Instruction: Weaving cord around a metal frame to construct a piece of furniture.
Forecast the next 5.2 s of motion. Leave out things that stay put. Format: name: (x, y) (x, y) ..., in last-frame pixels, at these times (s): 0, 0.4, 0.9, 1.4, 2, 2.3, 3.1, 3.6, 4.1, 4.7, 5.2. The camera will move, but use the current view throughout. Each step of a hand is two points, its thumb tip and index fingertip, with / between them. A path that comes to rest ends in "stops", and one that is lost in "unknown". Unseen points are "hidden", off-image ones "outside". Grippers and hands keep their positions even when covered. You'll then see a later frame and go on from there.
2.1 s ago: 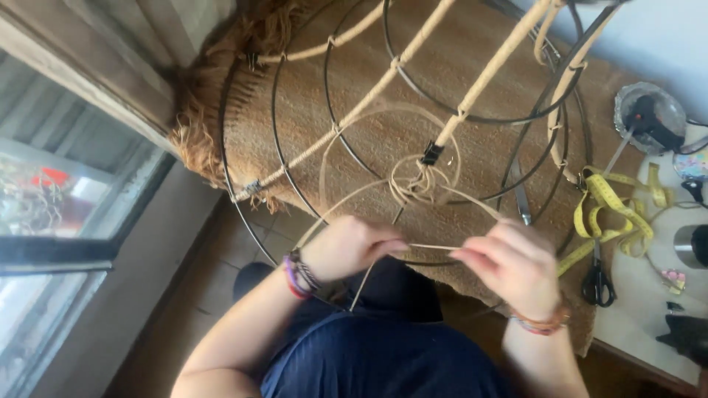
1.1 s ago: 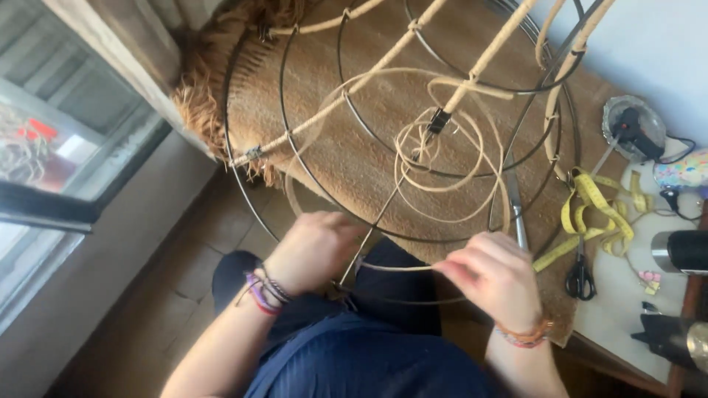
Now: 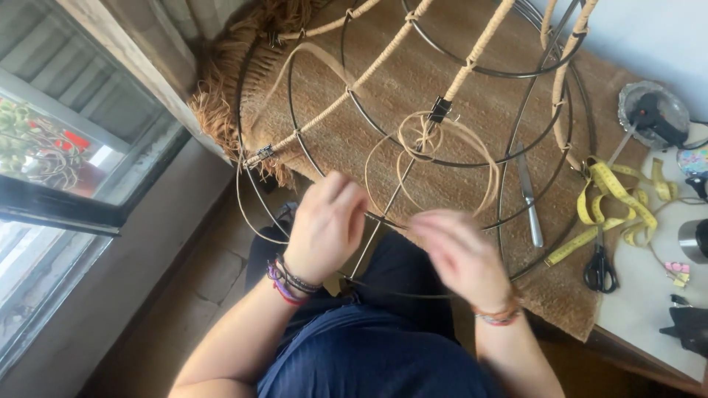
tan weaving cord: (404, 193) (399, 179) (418, 156) (386, 139) (398, 139) (404, 212) (332, 208) (356, 121) (383, 215) (403, 139) (420, 153)
left hand: (362, 209)/(367, 207) (380, 217)/(381, 208) (427, 250)/(417, 242) (426, 210)/(441, 215) (425, 205)/(424, 225) (410, 197)/(422, 199) (441, 230)/(434, 224) (390, 243)/(405, 219) (326, 215)/(331, 210) (335, 143)/(334, 116) (422, 109)/(410, 112)
right hand: (417, 244)/(403, 230) (439, 253)/(437, 239) (438, 242)/(442, 241) (362, 275)/(366, 271) (375, 252)/(380, 254) (381, 251)/(366, 256) (421, 210)/(419, 206) (408, 234)/(421, 234) (432, 227)/(434, 224) (472, 163)/(461, 156) (436, 143)/(435, 137)

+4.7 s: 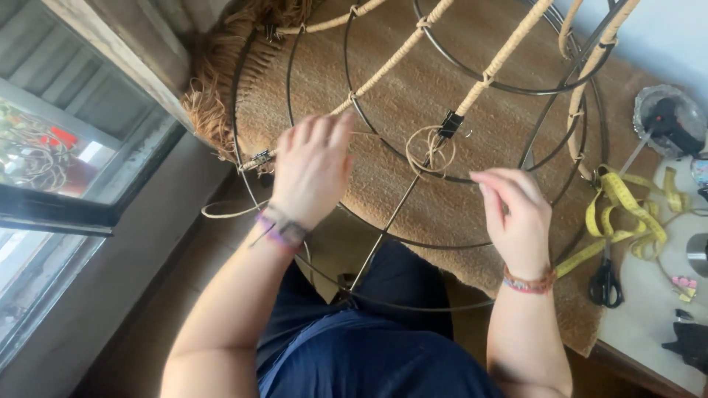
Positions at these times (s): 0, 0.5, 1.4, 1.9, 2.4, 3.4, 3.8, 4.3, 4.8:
tan weaving cord: (409, 155) (426, 165) (407, 160) (415, 165) (401, 230) (383, 152) (326, 212) (411, 153) (416, 173)
left hand: (336, 156)/(336, 126) (429, 116)/(416, 119) (445, 254)/(446, 232) (389, 264)/(398, 247) (332, 225)/(332, 220) (361, 240)/(366, 218) (367, 236)/(367, 232) (332, 159)/(334, 132) (389, 151)/(396, 143)
right hand: (482, 184)/(471, 176) (444, 156)/(442, 150) (469, 256)/(468, 251) (447, 268)/(452, 268) (466, 258)/(472, 257) (418, 253)/(424, 255) (416, 250)/(419, 252) (462, 173)/(455, 169) (443, 162)/(447, 163)

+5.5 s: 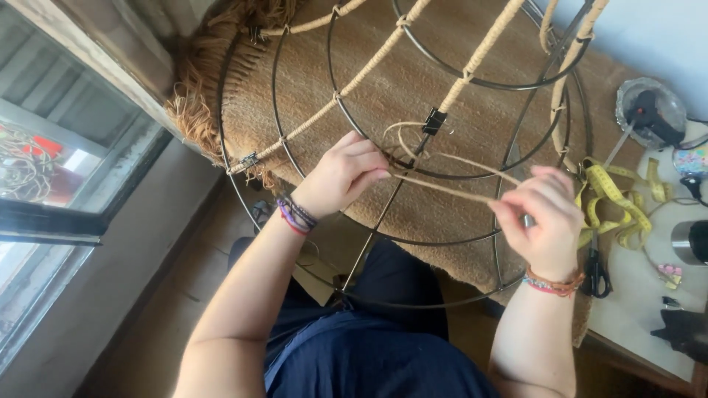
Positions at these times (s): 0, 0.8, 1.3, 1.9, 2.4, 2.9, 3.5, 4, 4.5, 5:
tan weaving cord: (431, 186) (411, 235) (379, 217) (353, 164) (343, 190) (377, 224) (405, 163) (397, 164) (406, 177) (379, 185)
left hand: (388, 175)/(389, 172) (362, 230)/(366, 224) (282, 219)/(305, 212) (332, 225)/(333, 194) (387, 269)/(395, 225) (337, 233)/(342, 233) (373, 188)/(369, 169) (424, 235)/(421, 209) (409, 261)/(402, 250) (363, 297)/(389, 242)
right hand: (493, 198)/(501, 205) (480, 241)/(492, 253) (463, 246)/(487, 248) (424, 256)/(440, 252) (406, 253)/(416, 253) (430, 242)/(435, 244) (480, 170)/(480, 155) (427, 226)/(428, 225) (445, 248)/(451, 250) (411, 256)/(421, 256)

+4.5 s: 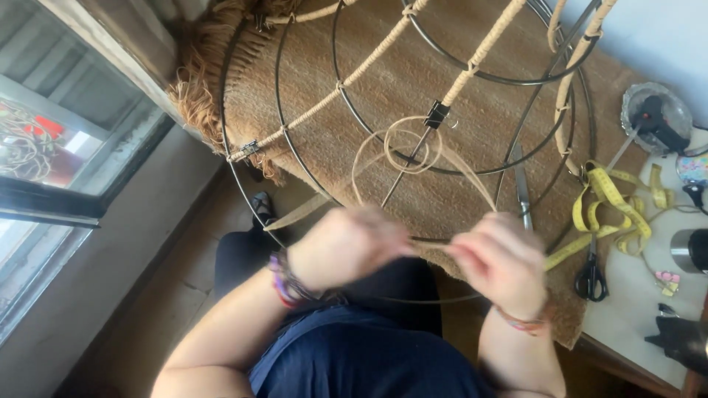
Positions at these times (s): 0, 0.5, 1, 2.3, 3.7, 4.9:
tan weaving cord: (409, 169) (382, 175) (383, 154) (356, 163) (371, 152) (395, 175)
left hand: (410, 253)/(403, 241) (363, 286)/(391, 232) (361, 217)/(364, 185) (349, 210)/(350, 178) (430, 181)/(422, 181) (442, 239)/(433, 236)
right hand: (445, 241)/(451, 244) (412, 247)/(422, 247) (402, 229)/(413, 237) (410, 231)/(418, 234) (438, 185)/(442, 174) (483, 179)/(451, 178)

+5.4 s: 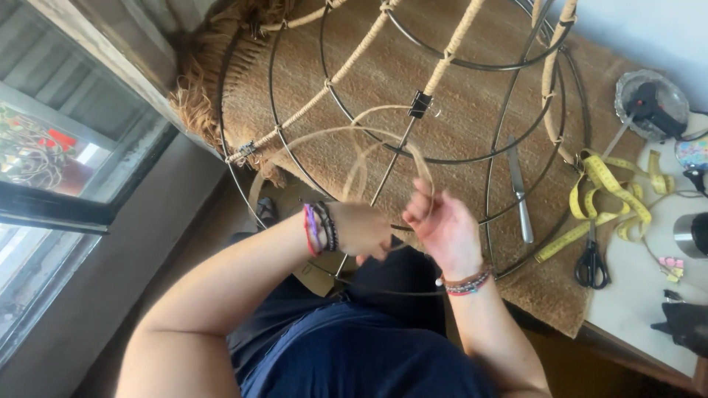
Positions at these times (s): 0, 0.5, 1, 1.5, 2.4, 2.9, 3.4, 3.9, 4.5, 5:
tan weaving cord: (360, 166) (421, 171) (415, 164) (366, 135) (424, 161) (325, 174) (317, 170) (323, 198) (329, 180) (315, 192)
black binder clip: (420, 105) (420, 105) (420, 105) (420, 105) (420, 105) (420, 105) (420, 105) (423, 108) (566, 57) (562, 49)
left hand: (386, 257)/(372, 256) (403, 216)/(417, 213) (398, 208)/(427, 207) (392, 241)/(395, 248) (406, 213)/(395, 243) (388, 251)/(393, 257) (383, 198)/(406, 196) (403, 111)/(405, 107) (407, 110)/(404, 117) (380, 98)/(377, 105)
right hand: (439, 198)/(415, 197) (423, 208)/(411, 220) (390, 235)/(380, 219) (432, 213)/(405, 215) (417, 217)/(398, 206) (443, 204)/(417, 206) (394, 245)/(379, 245) (437, 113)/(435, 104) (575, 65)/(561, 81) (563, 82)/(543, 82)

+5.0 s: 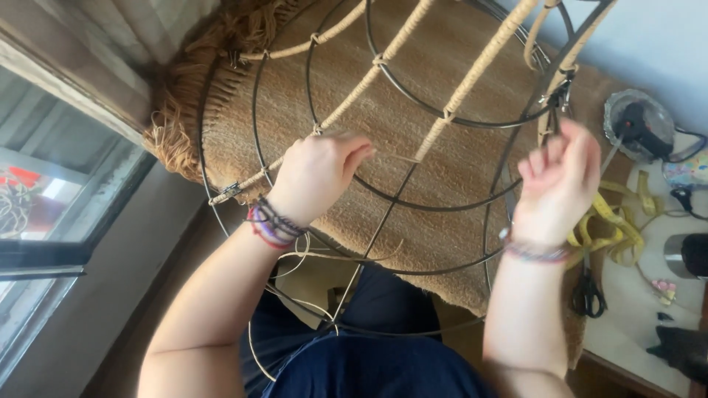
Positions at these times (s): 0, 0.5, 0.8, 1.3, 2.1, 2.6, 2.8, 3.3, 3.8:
tan weaving cord: (310, 252) (340, 254) (399, 246) (328, 254) (349, 257) (362, 252) (393, 271) (389, 256) (362, 280)
left hand: (375, 149)/(373, 154) (416, 141)/(415, 139) (430, 176)/(431, 186) (422, 169)/(419, 183) (409, 169)/(413, 186) (412, 164)/(418, 185) (399, 169)/(403, 188) (408, 157)/(409, 179) (406, 176)/(402, 196)
right hand: (569, 134)/(546, 129) (437, 167)/(433, 173) (411, 246)/(410, 243) (484, 231)/(489, 225) (453, 174)/(441, 175) (435, 194)/(420, 184) (582, 209)/(569, 206) (359, 287)/(354, 292) (453, 194)/(430, 241)

